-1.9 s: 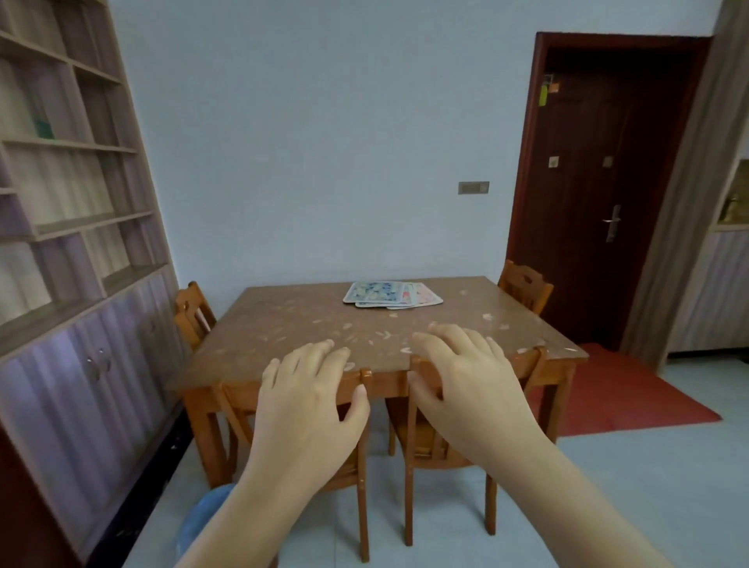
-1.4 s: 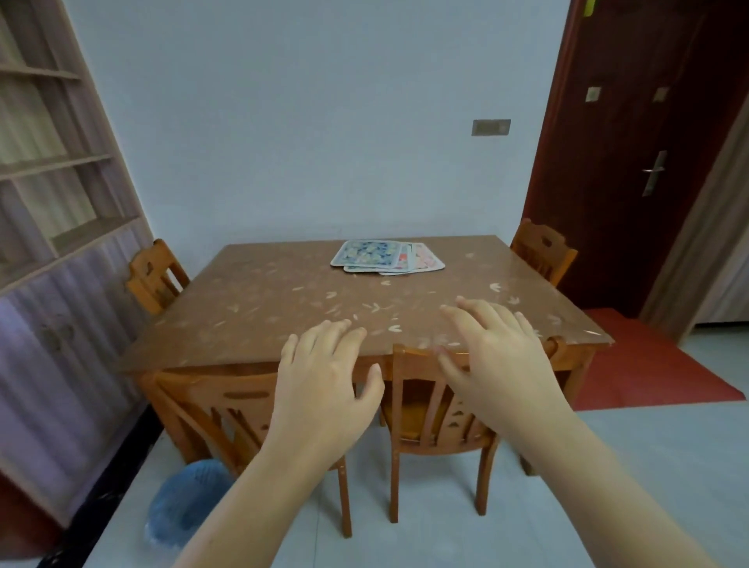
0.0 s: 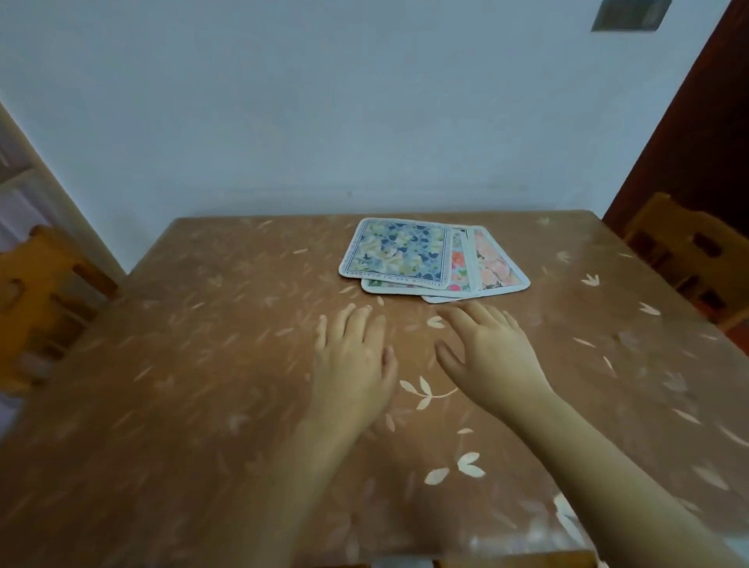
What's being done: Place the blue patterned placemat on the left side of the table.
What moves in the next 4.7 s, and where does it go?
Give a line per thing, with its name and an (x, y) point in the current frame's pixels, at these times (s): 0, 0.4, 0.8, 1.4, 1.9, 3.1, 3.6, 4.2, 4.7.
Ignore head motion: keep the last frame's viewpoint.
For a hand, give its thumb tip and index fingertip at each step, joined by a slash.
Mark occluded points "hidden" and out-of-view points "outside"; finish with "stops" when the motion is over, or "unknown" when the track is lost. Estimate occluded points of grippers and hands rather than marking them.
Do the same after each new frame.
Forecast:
blue placemat with white flowers and lettered border: (398, 251) (398, 251) (398, 251) (397, 251) (398, 250) (305, 357) (252, 412) (240, 432) (252, 423)
left hand: (384, 356)/(378, 324) (399, 304)/(394, 288) (396, 295)/(395, 286) (392, 286)/(389, 278) (390, 282)/(392, 279) (296, 419)/(298, 413) (235, 494)/(238, 487) (199, 529)/(200, 514) (194, 529)/(194, 518)
right hand: (439, 339)/(438, 307) (434, 299)/(435, 288) (424, 289)/(425, 282) (411, 288)/(415, 282) (411, 287)/(412, 283) (325, 417)/(326, 412) (270, 495)/(274, 486) (258, 521)/(262, 516) (291, 507)/(292, 504)

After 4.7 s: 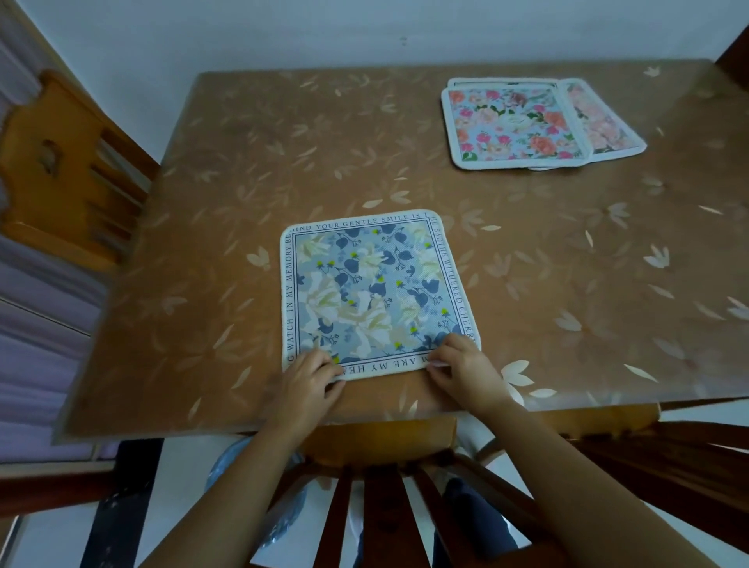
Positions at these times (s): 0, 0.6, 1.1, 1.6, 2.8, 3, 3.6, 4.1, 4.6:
blue placemat with white flowers and lettered border: (374, 292) (370, 289) (356, 302) (353, 305) (369, 298) (376, 299) (379, 299) (378, 299) (375, 304)
left hand: (340, 387)/(339, 377) (337, 383)/(337, 372) (370, 397)/(369, 398) (400, 391)/(398, 386) (405, 384)/(404, 377) (379, 387)/(381, 379) (372, 384)/(367, 369) (319, 384)/(322, 377) (315, 378)/(318, 374)
right hand: (433, 367)/(435, 364) (388, 371)/(384, 366) (418, 374)/(415, 370) (417, 378)/(416, 375) (430, 388)/(432, 384) (456, 384)/(454, 381) (437, 381)/(436, 375) (436, 389)/(439, 383) (429, 402)/(430, 384)

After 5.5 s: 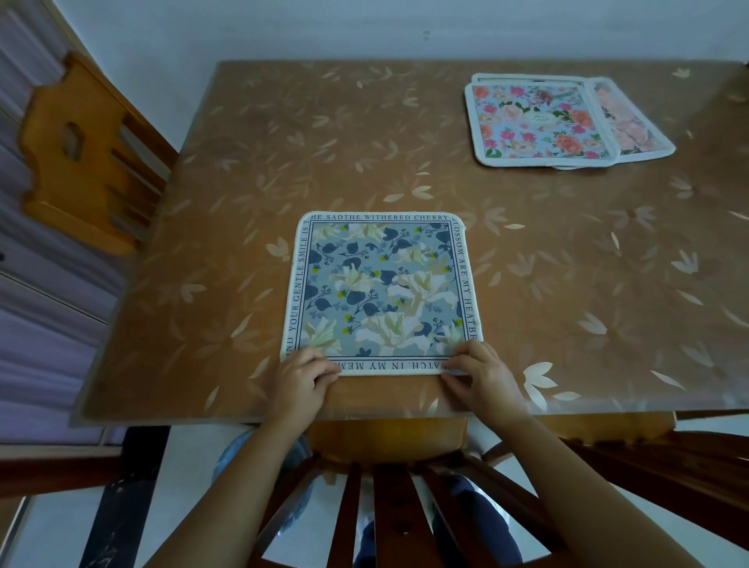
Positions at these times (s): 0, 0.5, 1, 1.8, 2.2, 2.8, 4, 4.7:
left hand: (332, 379)/(336, 373) (334, 379)/(339, 372) (337, 378)/(337, 373) (337, 379)/(334, 375) (341, 379)/(337, 375) (351, 370)/(351, 353) (366, 265)/(354, 236) (369, 350)/(347, 307)
right hand: (446, 381)/(448, 372) (451, 375)/(454, 373) (453, 383)/(456, 378) (455, 381)/(459, 374) (455, 380)/(458, 372) (435, 378)/(434, 360) (399, 263)/(403, 232) (419, 355)/(429, 313)

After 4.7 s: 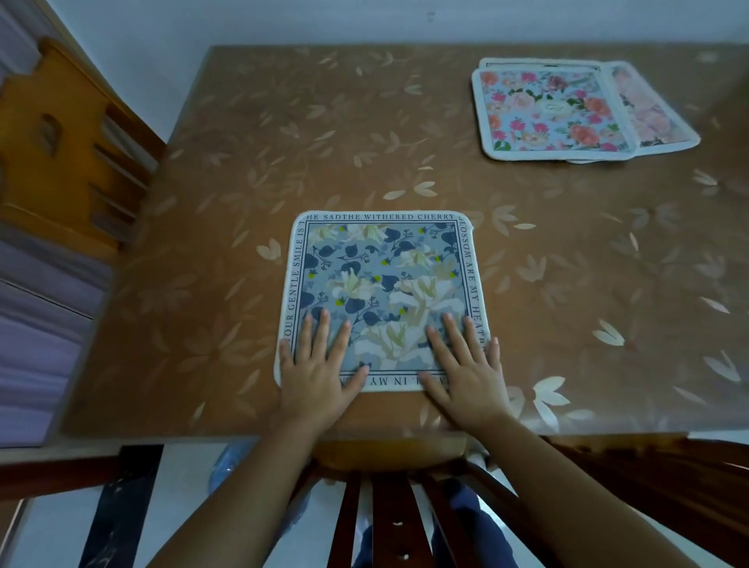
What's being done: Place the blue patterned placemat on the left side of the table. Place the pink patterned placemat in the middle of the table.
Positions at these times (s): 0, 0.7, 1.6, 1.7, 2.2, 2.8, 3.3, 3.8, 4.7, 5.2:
light blue placemat with pink roses: (550, 110) (550, 110) (550, 110) (550, 110) (550, 110) (550, 110) (550, 110) (551, 112) (621, 203) (671, 259)
left hand: (366, 363)/(343, 317) (438, 404)/(414, 362) (715, 395)/(678, 350) (716, 372)/(681, 326) (670, 263)/(644, 234) (588, 184)/(577, 168) (556, 167)/(555, 152) (557, 156)/(564, 146) (630, 270)/(639, 260) (650, 334)/(665, 324)
right hand: (421, 369)/(432, 323) (480, 403)/(477, 354) outside outside (739, 267)/(729, 222) (626, 181)/(619, 156) (593, 166)/(590, 147) (603, 155)/(598, 147) (689, 268)/(684, 258) (723, 346)/(723, 342)

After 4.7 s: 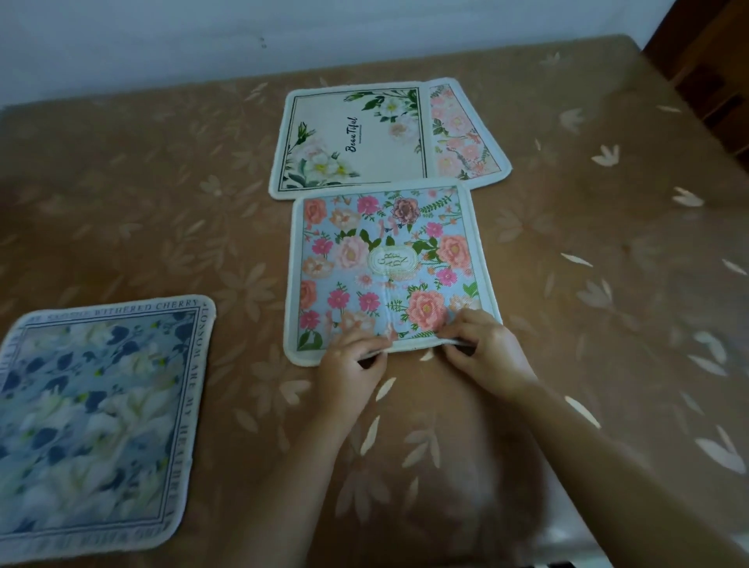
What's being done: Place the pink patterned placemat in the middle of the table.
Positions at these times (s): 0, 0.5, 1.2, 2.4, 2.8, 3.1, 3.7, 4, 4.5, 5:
light blue placemat with pink roses: (389, 267) (419, 344) (407, 386) (407, 377) (439, 377) (501, 385) (488, 391) stops
left hand: (382, 356)/(389, 344) (374, 448)/(387, 437) (392, 529)/(393, 509) (392, 524)/(399, 519) (413, 528)/(415, 523) (430, 517)/(435, 509) (404, 528)/(409, 532) (414, 538)/(414, 525) (424, 533)/(421, 530) (428, 531)/(420, 529)
right hand: (447, 348)/(439, 338) (453, 461)/(456, 454) (424, 519)/(417, 485) (497, 451)/(492, 436) (521, 453)/(525, 448) (562, 495)/(572, 494) (571, 522)/(567, 494) (572, 525)/(569, 490) (570, 524)/(571, 505) (565, 520)/(569, 508)

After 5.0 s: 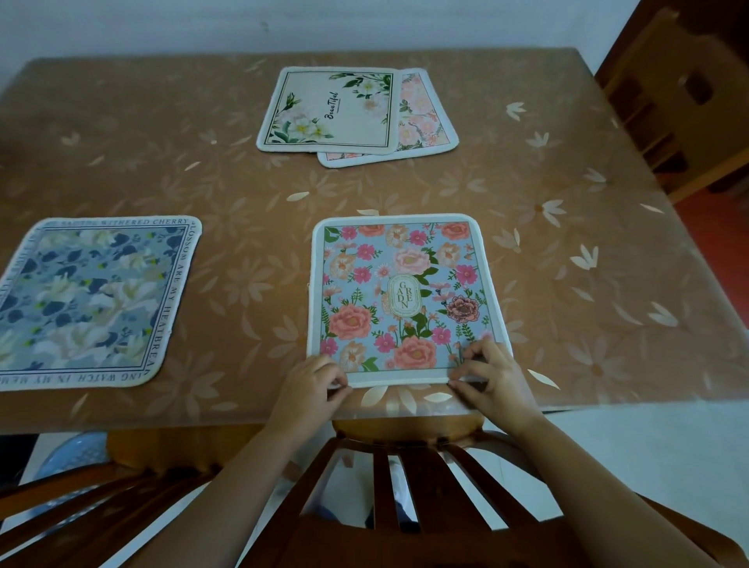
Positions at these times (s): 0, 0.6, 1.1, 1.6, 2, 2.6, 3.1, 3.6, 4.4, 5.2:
left hand: (348, 390)/(342, 385) (388, 355)/(388, 320) (387, 292)/(378, 266) (364, 244)/(356, 217) (359, 274)/(338, 241) (391, 370)/(363, 314) (394, 378)/(369, 327) (392, 382)/(372, 323) (365, 358)/(358, 326) (72, 531)/(58, 474)
right hand: (452, 388)/(455, 378) (404, 349)/(407, 312) (389, 283)/(396, 249) (408, 240)/(415, 212) (438, 277)/(447, 244) (425, 357)/(441, 314) (416, 375)/(435, 328) (411, 373)/(434, 324) (399, 357)/(412, 318) (143, 531)/(154, 474)

